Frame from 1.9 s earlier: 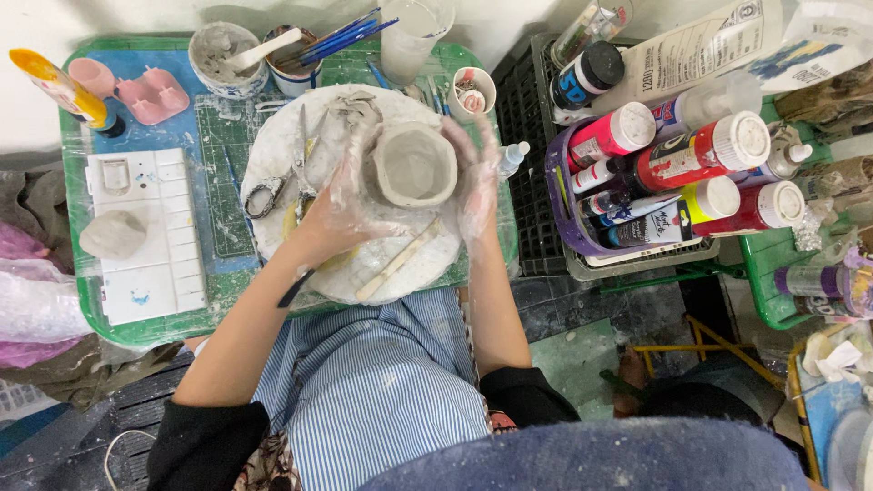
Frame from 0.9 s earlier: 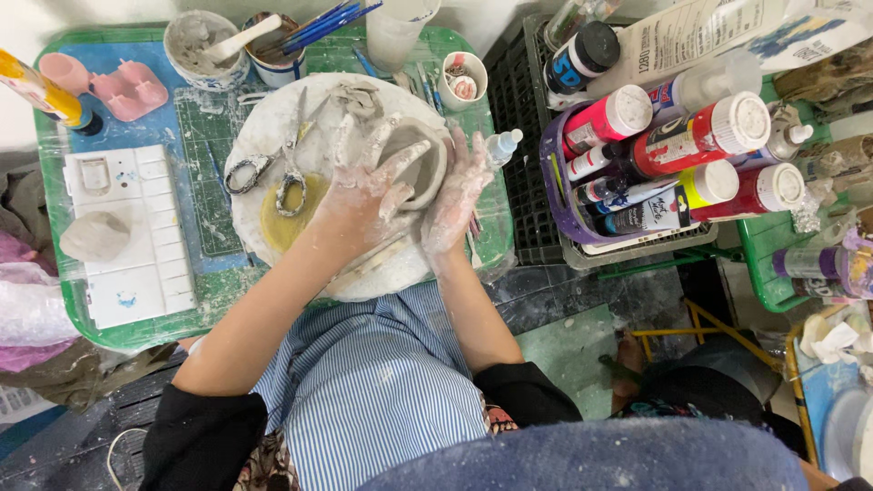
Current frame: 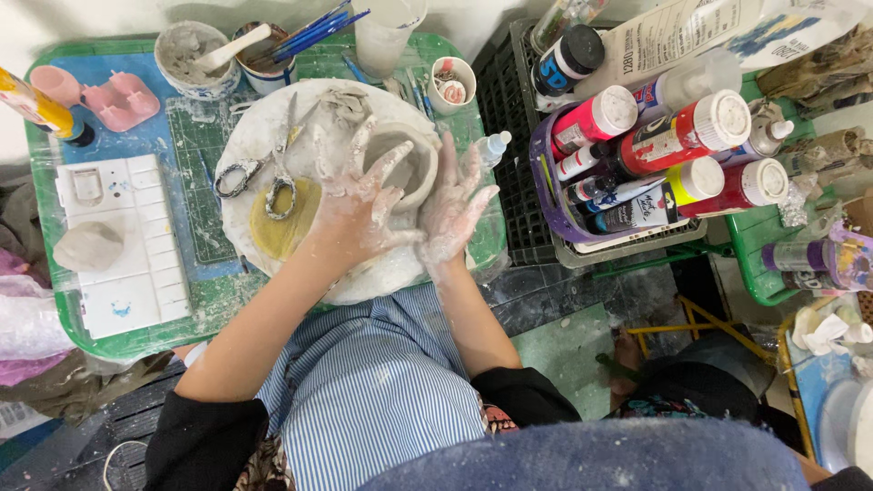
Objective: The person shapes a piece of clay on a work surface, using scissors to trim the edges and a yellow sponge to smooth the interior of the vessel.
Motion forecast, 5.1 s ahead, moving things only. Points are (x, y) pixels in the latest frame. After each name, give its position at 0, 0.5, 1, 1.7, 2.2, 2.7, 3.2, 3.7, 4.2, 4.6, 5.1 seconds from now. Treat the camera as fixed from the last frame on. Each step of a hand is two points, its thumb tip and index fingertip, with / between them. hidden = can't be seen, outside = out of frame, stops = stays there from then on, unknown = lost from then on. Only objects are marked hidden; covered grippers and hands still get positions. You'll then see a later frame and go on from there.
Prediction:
gray clay cup: (398, 166) (394, 168) (394, 167) (394, 163) (397, 163) (400, 165) (391, 158) (386, 157) (386, 156) (384, 152) (380, 141)
left hand: (410, 233)/(400, 193) (379, 221)/(384, 191) (376, 226)/(383, 192) (378, 222)/(385, 193) (378, 224)/(384, 191) (399, 226)/(391, 195) (381, 206)/(386, 182) (365, 204)/(375, 164) (363, 207)/(372, 162) (350, 230)/(327, 166) (300, 238)/(257, 194)
right hand: (498, 186)/(470, 139) (421, 197)/(446, 143) (388, 216)/(421, 146) (392, 213)/(439, 148) (404, 207)/(440, 152) (411, 216)/(415, 175) (403, 211)/(404, 184) (401, 214)/(395, 180) (397, 214)/(400, 169) (393, 212)/(382, 162) (399, 186)/(414, 112)

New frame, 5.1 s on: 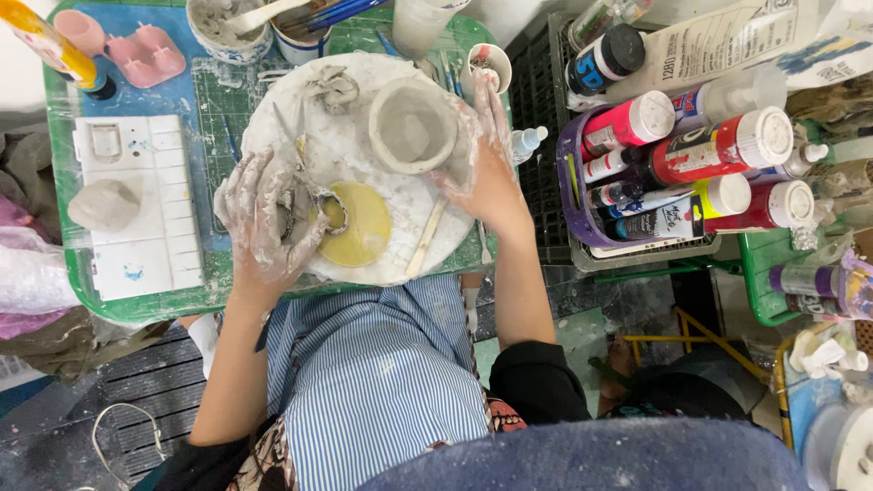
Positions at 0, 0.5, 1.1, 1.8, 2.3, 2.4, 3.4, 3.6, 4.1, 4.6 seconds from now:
gray clay cup: (412, 125) (417, 131) (420, 139) (417, 143) (414, 146) (414, 149) (417, 133) (413, 126) (402, 113) (395, 104)
left hand: (323, 218)/(285, 169) (317, 214)/(280, 170) (304, 200)/(268, 156) (362, 226)/(340, 180) (358, 228)/(338, 180) (355, 228)/(334, 176) (342, 225)/(314, 174) (337, 211)/(298, 154) (354, 228)/(309, 150) (370, 253)/(313, 165)
right hand: (426, 174)/(450, 98) (401, 179)/(423, 118) (449, 201)/(446, 143) (435, 199)/(419, 171) (410, 212)/(410, 159) (423, 211)/(425, 159) (424, 189)/(425, 147) (423, 183)/(429, 153) (398, 162)/(398, 85) (375, 147)/(367, 70)

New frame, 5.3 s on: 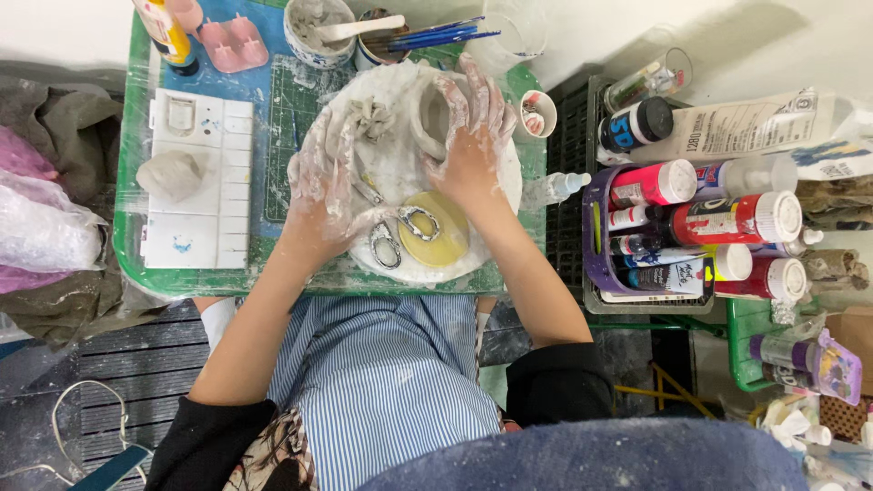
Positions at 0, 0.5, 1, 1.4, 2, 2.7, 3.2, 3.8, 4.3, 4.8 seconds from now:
gray clay cup: (446, 116) (436, 104) (424, 100) (409, 102) (401, 118) (413, 108) (425, 105) (437, 106) (440, 114) (439, 115)
left hand: (395, 211)/(344, 124) (414, 239)/(348, 173) (333, 126)/(323, 71) (362, 184)/(321, 125) (374, 202)/(324, 137) (371, 96)/(381, 102) (377, 107)/(395, 110) (405, 167)/(420, 115) (421, 120)/(443, 86) (415, 159)/(435, 120)
right hand: (421, 150)/(439, 80) (406, 143)/(429, 60) (397, 137)/(425, 56) (392, 141)/(407, 51) (395, 172)/(399, 98) (426, 170)/(428, 133) (452, 160)/(449, 124) (448, 149)/(452, 119) (454, 178)/(459, 126) (466, 188)/(490, 158)

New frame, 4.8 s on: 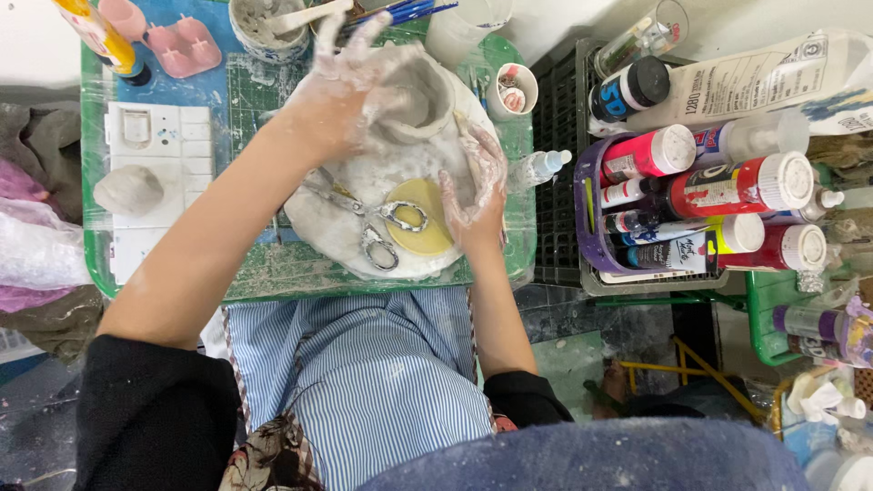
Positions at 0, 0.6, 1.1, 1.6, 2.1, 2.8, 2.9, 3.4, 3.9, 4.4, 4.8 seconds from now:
gray clay cup: (411, 101) (371, 89) (365, 98) (360, 118) (348, 118) (353, 155) (352, 149) (361, 156) (356, 146) (354, 129) (357, 131)
round white pottery turntable: (390, 166) (382, 158) (385, 165) (391, 168) (384, 161) (393, 165) (393, 160) (407, 175) stops
clay-covered metal scissors: (367, 214) (367, 214) (367, 214) (367, 214) (367, 214) (457, 201) (467, 191) (466, 189) (460, 182) (453, 174) (453, 174)
left hand: (388, 150)/(405, 107) (308, 216)/(270, 164) (314, 198)/(286, 140) (360, 179)/(311, 39) (319, 172)/(264, 70) (348, 219)/(279, 118) (341, 208)/(274, 105) (327, 202)/(297, 100) (335, 189)/(297, 97) (336, 179)/(300, 89) (333, 178)/(300, 83)
right hand: (444, 175)/(464, 141) (423, 189)/(433, 166) (368, 159)/(368, 131) (378, 173)/(407, 61) (429, 209)/(435, 165) (494, 182)/(458, 157) (506, 182)/(474, 157) (483, 224)/(485, 180) (366, 211)/(362, 141) (372, 195)/(365, 138) (382, 197)/(385, 151)

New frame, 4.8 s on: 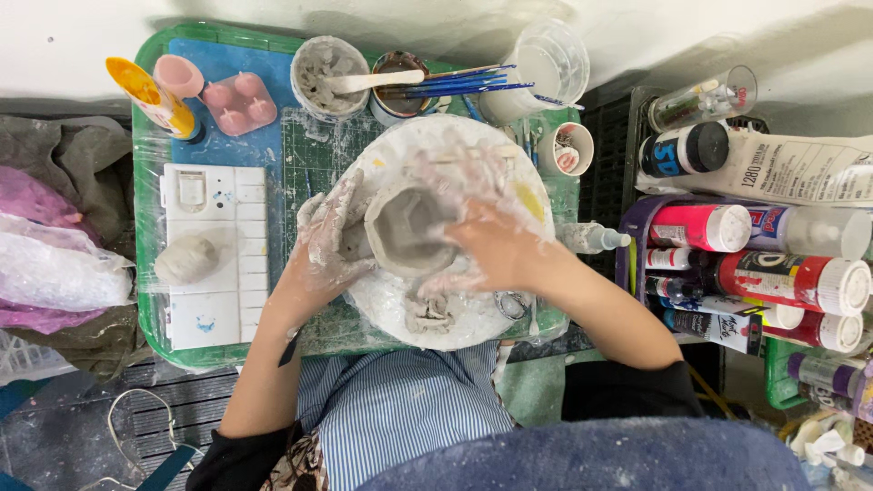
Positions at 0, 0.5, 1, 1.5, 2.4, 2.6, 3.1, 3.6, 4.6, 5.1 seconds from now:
gray clay cup: (411, 229) (409, 227) (407, 256) (407, 255) (429, 285) (425, 281) (430, 275) (426, 280) (446, 299) (449, 305)
round white pottery turntable: (449, 232) (449, 232) (435, 240) (429, 233) (449, 256) (451, 255) (451, 255) (451, 255) (454, 266) (456, 281)
clay-covered metal scissors: (509, 299) (509, 299) (509, 299) (509, 299) (509, 299) (509, 299) (523, 278) (531, 282) (573, 308) (580, 292)
left hand: (379, 268)/(356, 177) (380, 272)/(365, 175) (387, 313)/(384, 170) (407, 302)/(355, 196) (423, 333)/(380, 259) (431, 338)/(371, 247) (419, 293)/(402, 218) (422, 253)/(423, 219) (396, 326)/(377, 275) (399, 330)/(399, 303)
right hand: (431, 301)/(434, 240) (431, 300)/(418, 231) (464, 322)/(485, 274) (518, 300)/(519, 268) (513, 314)/(522, 292) (539, 302)/(538, 279) (522, 286)/(528, 262) (530, 280)/(541, 263) (593, 329)/(610, 275) (604, 299)/(652, 237)

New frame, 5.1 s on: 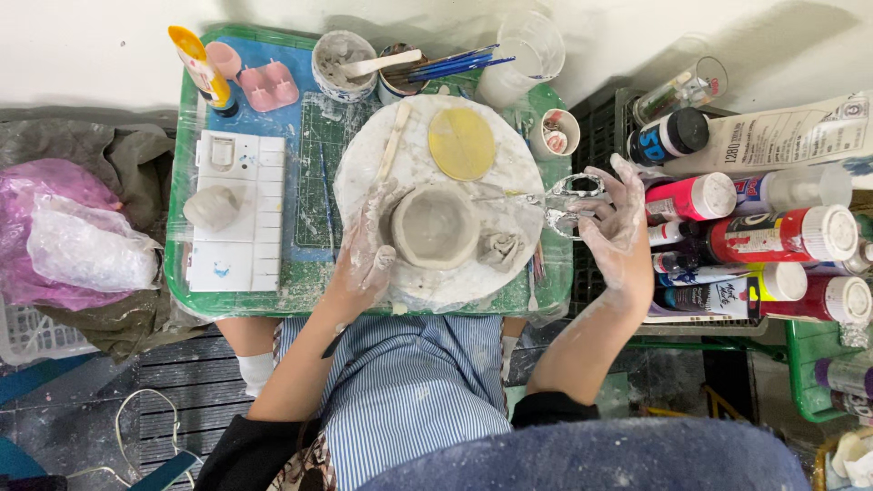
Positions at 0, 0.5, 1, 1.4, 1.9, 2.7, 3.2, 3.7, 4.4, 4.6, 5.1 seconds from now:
clay-covered metal scissors: (550, 200) (595, 258) (582, 260) (584, 255) (569, 224) (530, 219) (582, 186) (527, 64) (556, 46) (629, 109) (591, 219)
left hand: (391, 256)/(388, 218) (513, 302)/(499, 239) (511, 298)/(517, 254) (493, 326)/(506, 243) (403, 267)/(408, 230) (404, 256)/(369, 192) (381, 241)/(370, 179) (491, 289)/(565, 185) (476, 274)/(545, 205) (443, 229)/(468, 194) (379, 203)/(376, 193)
right hand: (578, 221)/(618, 160) (689, 237)/(745, 219) (615, 269)/(639, 231) (615, 262)/(641, 201) (564, 241)/(564, 215) (499, 223)/(535, 199) (573, 184)/(589, 150) (565, 26)/(541, 3) (607, 40)/(572, 9) (673, 96)/(670, 56) (635, 234)/(637, 192)

